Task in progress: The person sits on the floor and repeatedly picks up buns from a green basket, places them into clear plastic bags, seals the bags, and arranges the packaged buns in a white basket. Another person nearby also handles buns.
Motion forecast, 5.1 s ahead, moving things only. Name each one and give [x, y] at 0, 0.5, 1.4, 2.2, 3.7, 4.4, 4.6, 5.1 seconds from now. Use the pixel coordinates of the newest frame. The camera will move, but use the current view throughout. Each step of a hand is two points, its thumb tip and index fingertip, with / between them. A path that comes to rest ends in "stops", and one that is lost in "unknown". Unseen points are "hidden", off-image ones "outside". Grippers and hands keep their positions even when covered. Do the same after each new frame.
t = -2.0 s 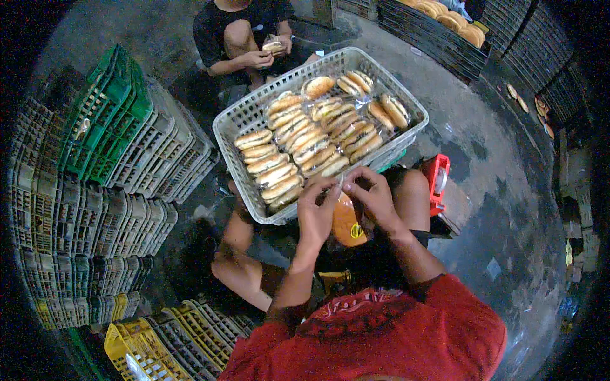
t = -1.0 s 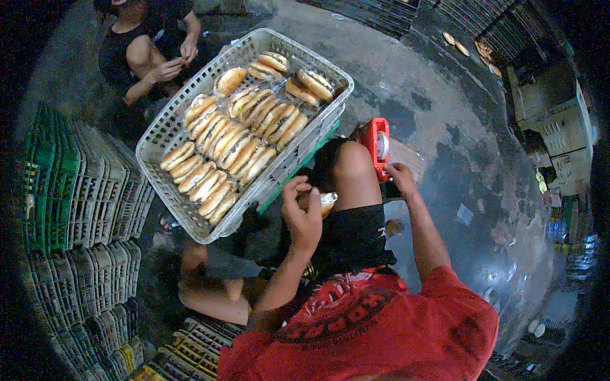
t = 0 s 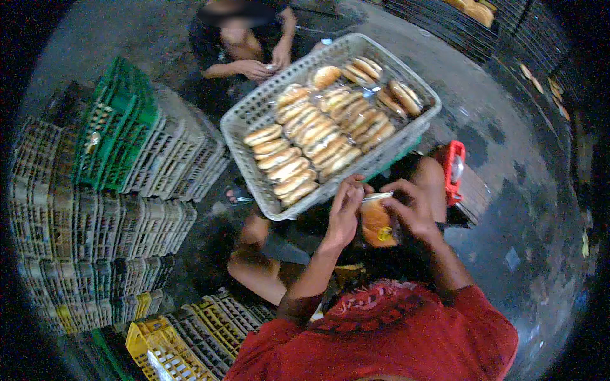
bagged filled bun with yellow sticker: [378, 222] [263, 121] stops
bagged filled bun with yellow sticker: [340, 162] [340, 162] [340, 202] [357, 234] [376, 209] [378, 208] [367, 215] [370, 210]
left hand: [365, 196]/[360, 178] [270, 128]/[256, 123] [311, 203]/[320, 173] [332, 197]/[330, 188] [360, 187]/[353, 175] [374, 199]/[366, 186] [373, 206]/[366, 193] [371, 203]/[367, 189]
right hand: [385, 202]/[386, 193] [384, 192]/[384, 192] [353, 167]/[346, 173] [349, 205]/[343, 201] [453, 183]/[447, 187] [403, 212]/[405, 210] [382, 206]/[386, 201] [376, 210]/[382, 193]

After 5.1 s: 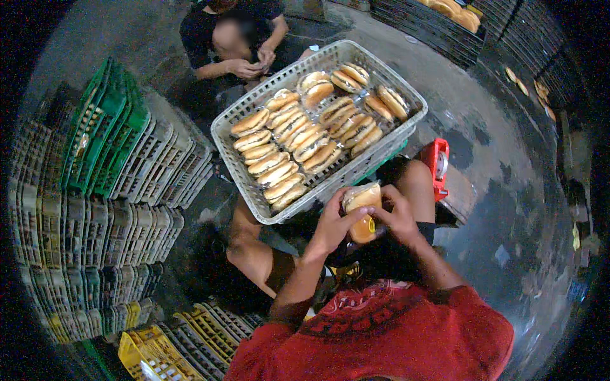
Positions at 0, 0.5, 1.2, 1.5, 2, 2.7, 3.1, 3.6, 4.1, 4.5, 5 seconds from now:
bagged filled bun with yellow sticker: [362, 211] [376, 154] [341, 163] [329, 166] stops
bagged filled bun with yellow sticker: [322, 156] [322, 156] [313, 189] [331, 199] [344, 221] [341, 212] [341, 204] [364, 213] [372, 210] [368, 214] [386, 165]
left hand: [363, 204]/[358, 191] [317, 169]/[311, 158] [315, 187]/[299, 171] [314, 197]/[309, 172] [309, 184]/[315, 179] [329, 185]/[318, 174] [332, 183]/[334, 185] [356, 195]/[347, 184] [365, 192]/[358, 183] [356, 193]/[350, 184] [338, 155]/[330, 142]
right hand: [368, 212]/[372, 195] [376, 179]/[384, 151] [332, 167]/[331, 171] [337, 171]/[335, 180] [333, 199]/[330, 196] [351, 184]/[349, 180] [347, 184]/[354, 186] [440, 181]/[439, 188] [413, 202]/[411, 201] [371, 224]/[372, 203] [391, 183]/[404, 150]

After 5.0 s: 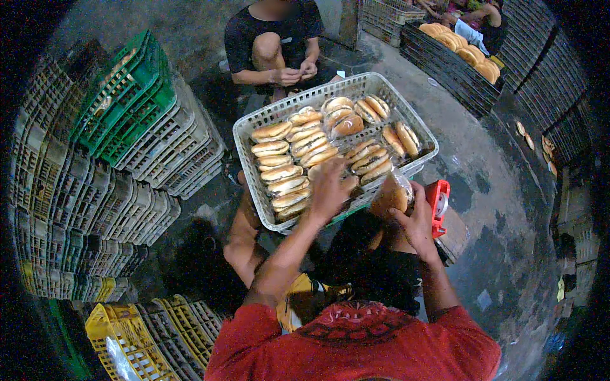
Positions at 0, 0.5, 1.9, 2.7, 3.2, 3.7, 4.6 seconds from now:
bagged filled bun with yellow sticker: [394, 195] hidden [329, 175] stops
bagged filled bun with yellow sticker: [326, 164] [325, 160] [341, 239] [348, 217] [373, 232] [371, 230] [403, 237]
left hand: [351, 178]/[346, 164] [303, 163]/[302, 162] [324, 203]/[327, 202] [347, 206]/[342, 198] [366, 220]/[362, 216] [364, 221]/[362, 216] [438, 241]/[437, 233]
right hand: [395, 212]/[412, 184] [344, 169]/[346, 161] [342, 214]/[341, 217] [358, 205]/[359, 202] [449, 203]/[445, 205] [432, 238]/[438, 244] [425, 262]/[417, 267]

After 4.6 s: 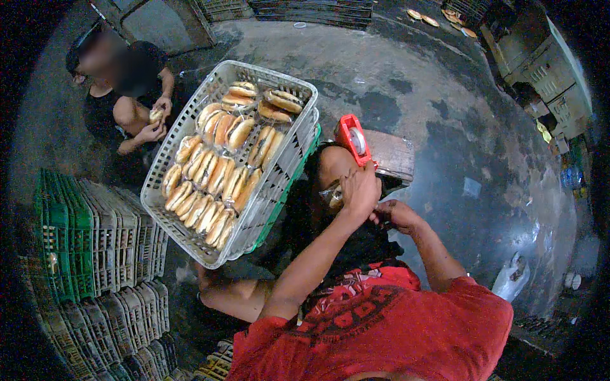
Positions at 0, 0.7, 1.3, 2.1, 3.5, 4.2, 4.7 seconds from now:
bagged filled bun with yellow sticker: [334, 196] [343, 197] [316, 200] [260, 143] [219, 185] stops
bagged filled bun with yellow sticker: [221, 176] [221, 176] [221, 176] [221, 176] [246, 227] [267, 236] [261, 223]
left hand: [373, 178]/[368, 169] [380, 183]/[378, 177] [297, 176]/[296, 168] [238, 175]/[225, 159] [234, 240]/[218, 218] [232, 218]/[232, 213] [242, 212]/[240, 211]
right hand: [374, 204]/[370, 212] [372, 178]/[373, 180] [335, 179]/[333, 164] [264, 160]/[269, 134] [231, 195]/[240, 200] [245, 211]/[251, 214] [253, 206]/[252, 202]

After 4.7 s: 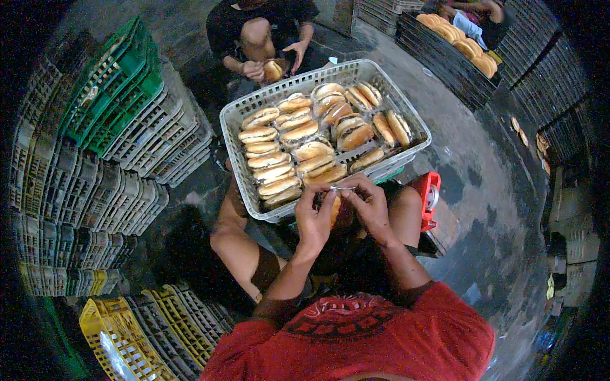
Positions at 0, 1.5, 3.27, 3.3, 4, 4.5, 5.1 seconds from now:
bagged filled bun with yellow sticker: [338, 210] [371, 222] [305, 144] [304, 145] [306, 140] stops
bagged filled bun with yellow sticker: [299, 131] [299, 131] [294, 99] [292, 99] [326, 199] [320, 209] [324, 228]
left hand: [333, 189]/[330, 188] [368, 207]/[363, 193] [298, 109]/[287, 105] [294, 106]/[283, 103] [316, 193]/[312, 166] [304, 192]/[306, 183] [313, 189]/[314, 180]
right hand: [345, 192]/[344, 188] [390, 222]/[389, 216] [318, 156]/[309, 136] [315, 154]/[306, 135] [344, 167]/[339, 172] [334, 186]/[331, 193] [328, 203]/[327, 199]

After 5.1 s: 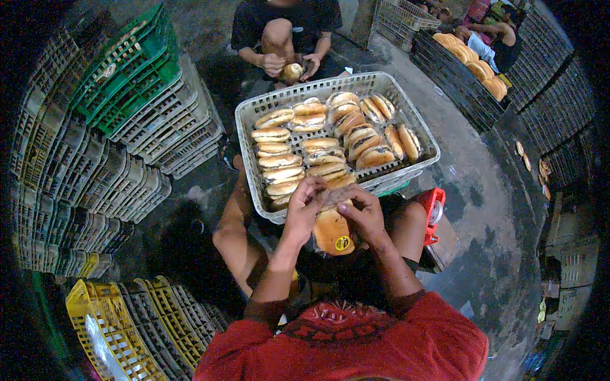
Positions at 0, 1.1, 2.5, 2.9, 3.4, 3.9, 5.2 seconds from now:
bagged filled bun with yellow sticker: [334, 231] [363, 227] [371, 230] [330, 144] [315, 134] [312, 137] [297, 137]
bagged filled bun with yellow sticker: [308, 123] [308, 123] [308, 123] [308, 123] [308, 123] [313, 118] [308, 221]
left hand: [325, 192]/[327, 184] [352, 208]/[348, 198] [374, 221]/[370, 210] [310, 156]/[310, 151] [296, 122]/[294, 117] [303, 115]/[301, 110] [311, 198]/[308, 187]
right hand: [339, 207]/[338, 203] [387, 212]/[389, 211] [375, 225]/[383, 216] [334, 154]/[337, 132] [328, 141]/[326, 119] [324, 140]/[319, 133] [321, 206]/[318, 195]

